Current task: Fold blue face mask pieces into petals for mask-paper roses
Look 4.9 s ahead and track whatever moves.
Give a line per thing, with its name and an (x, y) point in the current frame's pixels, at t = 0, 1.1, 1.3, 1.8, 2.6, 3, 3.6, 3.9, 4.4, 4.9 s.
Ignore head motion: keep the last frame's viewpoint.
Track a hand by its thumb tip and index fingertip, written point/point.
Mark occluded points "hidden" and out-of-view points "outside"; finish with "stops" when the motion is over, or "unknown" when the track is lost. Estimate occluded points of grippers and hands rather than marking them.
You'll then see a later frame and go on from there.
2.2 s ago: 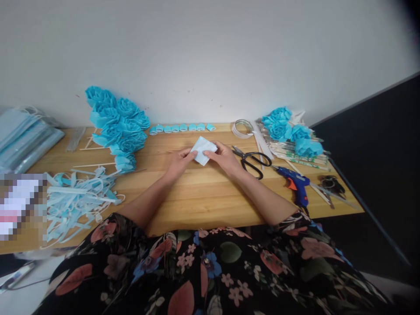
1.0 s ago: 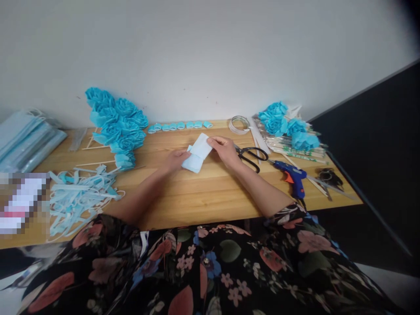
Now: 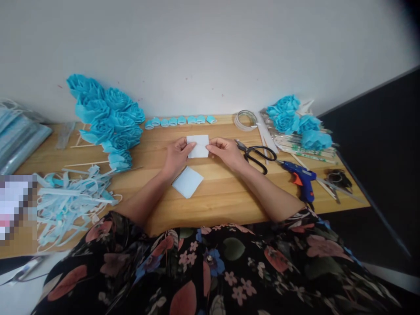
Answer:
light blue mask square: hidden hidden hidden hidden (192, 167) (199, 152) (208, 141) (202, 147) stops
left hand: (199, 142)/(195, 147) (192, 148)/(195, 145) (193, 152)/(196, 150) (193, 152)/(195, 150) (195, 144)/(196, 147) (198, 148)/(194, 153) (183, 150)/(193, 150) stops
right hand: (205, 146)/(206, 148) (208, 151)/(203, 138) (208, 151)/(203, 137) (190, 170)/(202, 170) (198, 162)/(199, 163) (203, 150)/(202, 145) (209, 144)/(209, 132) (206, 147)/(204, 136) stops

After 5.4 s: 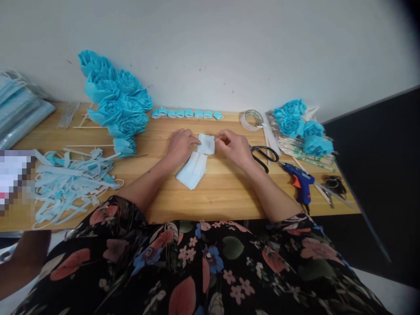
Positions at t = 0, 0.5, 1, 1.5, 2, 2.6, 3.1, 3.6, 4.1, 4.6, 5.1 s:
light blue mask square: (197, 164) (197, 165) (210, 147) (210, 139) (209, 144) (207, 146) stops
left hand: (191, 143)/(200, 146) (193, 145)/(201, 147) (207, 147)/(209, 135) (199, 137)/(200, 120) (190, 139)/(195, 121) (191, 137)/(197, 122) (194, 138)/(201, 127) (195, 140)/(203, 132) (190, 139)/(198, 130) (188, 136)/(196, 129) (196, 144)/(203, 141)
right hand: (216, 142)/(215, 140) (198, 163)/(203, 158) (209, 146)/(212, 144) (214, 138)/(219, 143) (213, 142)/(212, 133) (211, 144)/(210, 132) stops

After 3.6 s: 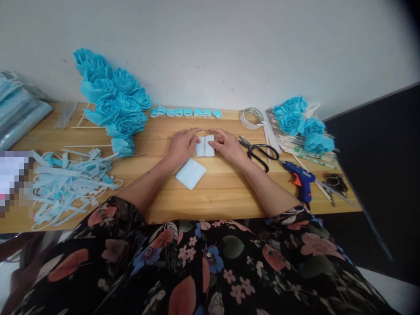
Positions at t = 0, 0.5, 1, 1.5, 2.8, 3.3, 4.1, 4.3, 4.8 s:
light blue mask square: hidden hidden hidden hidden (191, 174) (196, 162) (207, 139) (215, 130) (208, 140)
left hand: (194, 139)/(202, 131) (189, 138)/(197, 129) (187, 135)/(195, 128) (195, 143)/(202, 140) (202, 148)/(204, 147) (200, 136)/(204, 141) (202, 135)/(198, 141) (196, 134)/(199, 136) (186, 139)/(196, 135)
right hand: (210, 143)/(207, 133) (209, 143)/(206, 132) (208, 143)/(206, 131) (210, 143)/(207, 132) (193, 169)/(197, 168) (200, 156)/(206, 161) (211, 138)/(217, 143) (219, 130)/(222, 136) (213, 137)/(211, 134)

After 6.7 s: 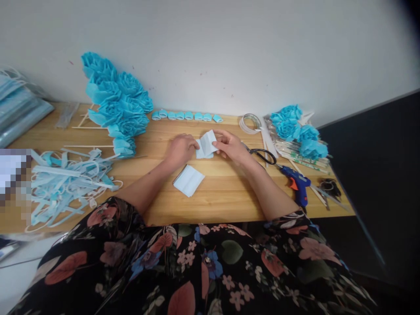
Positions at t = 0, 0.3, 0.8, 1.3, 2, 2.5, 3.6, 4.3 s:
light blue mask square: (207, 144) (207, 135) (206, 141) (208, 144) (204, 148) (206, 149) (209, 144) (209, 144)
light blue mask square: hidden hidden hidden hidden hidden hidden (204, 160) (213, 139)
left hand: (191, 146)/(198, 151) (189, 138)/(196, 136) (199, 140)/(198, 122) (198, 140)/(199, 121) (194, 142)/(199, 135) (199, 150)/(202, 149) (209, 151)/(205, 152) (198, 135)/(199, 136)
right hand: (211, 143)/(210, 132) (213, 137)/(212, 124) (210, 138)/(206, 141) (210, 141)/(216, 147) (208, 147)/(208, 137) (213, 146)/(211, 141) (204, 154)/(217, 158) (218, 137)/(221, 138)

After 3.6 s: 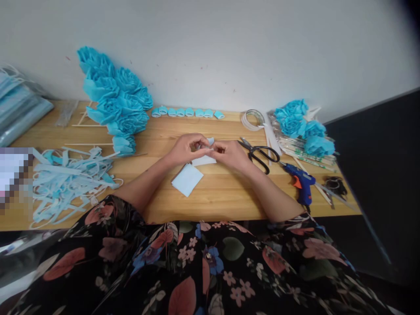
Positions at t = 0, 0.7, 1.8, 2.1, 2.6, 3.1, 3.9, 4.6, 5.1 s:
light blue mask square: (203, 158) (213, 136) (206, 148) (206, 148) (207, 148) (209, 143) (209, 143) (209, 143) hidden
light blue mask square: hidden hidden hidden hidden hidden (185, 178) (202, 157) (215, 134) (207, 147)
left hand: (210, 148)/(206, 149) (199, 132)/(200, 133) (195, 142)/(202, 131) (196, 142)/(203, 133) (201, 145)/(203, 145) (201, 147)/(202, 145) (208, 145)/(204, 146) (197, 135)/(202, 129) (193, 138)/(202, 131)
right hand: (205, 151)/(218, 156) (219, 134)/(222, 135) (215, 141)/(212, 133) (216, 141)/(212, 133) (214, 141)/(210, 137) (189, 172)/(200, 170) (207, 149)/(211, 151) (218, 133)/(224, 139) (213, 142)/(218, 147)

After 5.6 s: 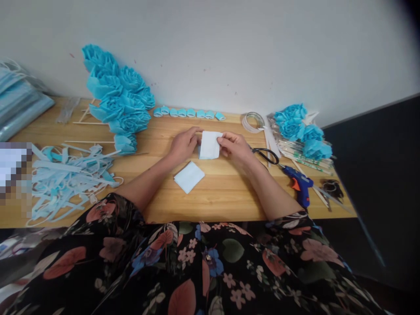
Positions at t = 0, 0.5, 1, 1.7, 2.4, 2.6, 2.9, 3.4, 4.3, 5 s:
light blue mask square: hidden hidden hidden hidden (190, 177) (196, 167) (206, 156) (220, 129) (208, 146) (208, 146)
left hand: (194, 138)/(202, 132) (194, 136)/(202, 130) (196, 146)/(206, 148) (200, 148)/(207, 152) (197, 145)/(207, 147) (204, 140)/(209, 143) (210, 146)/(205, 148) (201, 134)/(203, 136) (192, 139)/(200, 135) (190, 137)/(199, 134)
right hand: (216, 139)/(219, 145) (213, 143)/(208, 137) (214, 143)/(210, 136) (212, 150)/(215, 154) (194, 168)/(206, 171) (199, 161)/(213, 165) (207, 148)/(218, 154) (223, 131)/(225, 134) (211, 142)/(207, 140) (214, 142)/(210, 135)

